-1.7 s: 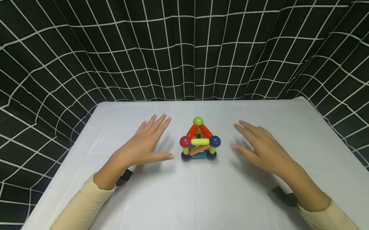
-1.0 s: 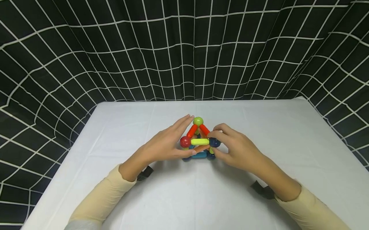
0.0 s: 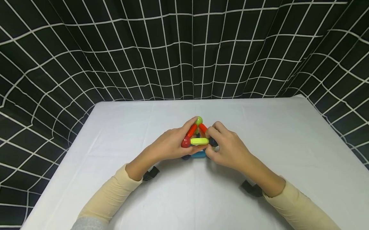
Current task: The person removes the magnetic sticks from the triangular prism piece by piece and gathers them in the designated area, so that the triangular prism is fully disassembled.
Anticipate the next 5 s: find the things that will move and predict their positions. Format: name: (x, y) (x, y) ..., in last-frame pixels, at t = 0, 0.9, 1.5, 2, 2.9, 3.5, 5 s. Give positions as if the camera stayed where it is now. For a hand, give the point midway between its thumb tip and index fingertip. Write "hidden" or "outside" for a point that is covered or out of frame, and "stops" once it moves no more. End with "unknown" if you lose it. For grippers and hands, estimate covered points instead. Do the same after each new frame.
dark blue magnetic ball: (213, 142) (213, 142) (215, 142) (223, 136) (220, 127) (217, 119) (212, 115)
right hand: (213, 143) (213, 143) (216, 142) (223, 136) (222, 127) (218, 120) (213, 117)

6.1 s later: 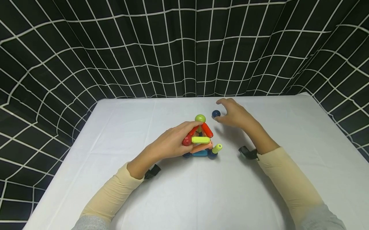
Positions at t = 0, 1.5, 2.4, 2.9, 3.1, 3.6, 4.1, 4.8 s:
short lime green magnetic stick: (201, 140) (197, 141) (197, 141) (200, 140) (207, 138) (226, 125) (225, 119) (225, 120)
right hand: (220, 111) (200, 142) (200, 143) (202, 141) (206, 138) (223, 123) (224, 119) (229, 121)

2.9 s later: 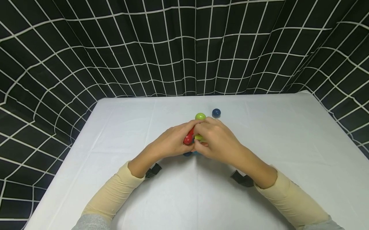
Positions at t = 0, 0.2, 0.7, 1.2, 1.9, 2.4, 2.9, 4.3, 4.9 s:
short lime green magnetic stick: (200, 138) (207, 136) (226, 123) (225, 117) (225, 118) (223, 122) stops
right hand: (202, 139) (206, 136) (223, 122) (224, 117) (229, 119) (227, 122) (228, 122) (222, 146) (225, 155)

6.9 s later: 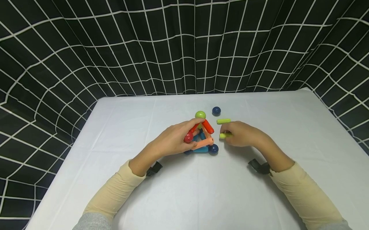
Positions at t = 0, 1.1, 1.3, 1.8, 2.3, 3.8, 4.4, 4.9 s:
short lime green magnetic stick: (225, 135) (223, 129) (223, 128) (221, 128) (220, 127) (224, 126) stops
long peach magnetic stick: (203, 143) (203, 143) (203, 143) (203, 143) (203, 143) (201, 154) (196, 163) (200, 164)
right hand: (227, 138) (230, 128) (230, 128) (226, 130) (225, 130) (208, 158) (201, 167) (207, 168)

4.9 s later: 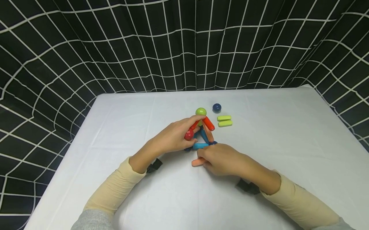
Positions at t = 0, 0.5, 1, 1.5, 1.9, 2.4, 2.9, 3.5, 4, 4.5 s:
long peach magnetic stick: (200, 162) (203, 163) (211, 161) (233, 151) (250, 135) (258, 123) (258, 122) (259, 123) (261, 123) (264, 123)
right hand: (208, 165) (209, 166) (220, 164) (239, 155) (255, 139) (262, 127) (264, 125) (261, 124) (236, 119) (208, 123)

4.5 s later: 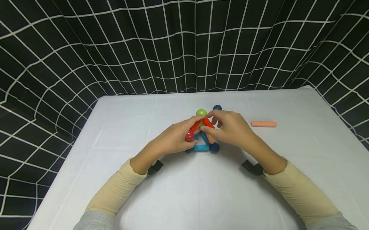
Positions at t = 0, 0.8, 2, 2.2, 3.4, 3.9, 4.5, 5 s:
short red magnetic stick: (209, 123) (212, 123) (229, 125) (231, 130) (229, 137) (228, 139) (225, 139) hidden
right hand: (208, 125) (211, 123) (229, 128) (232, 133) (230, 139) (230, 140) (225, 132) (199, 128)

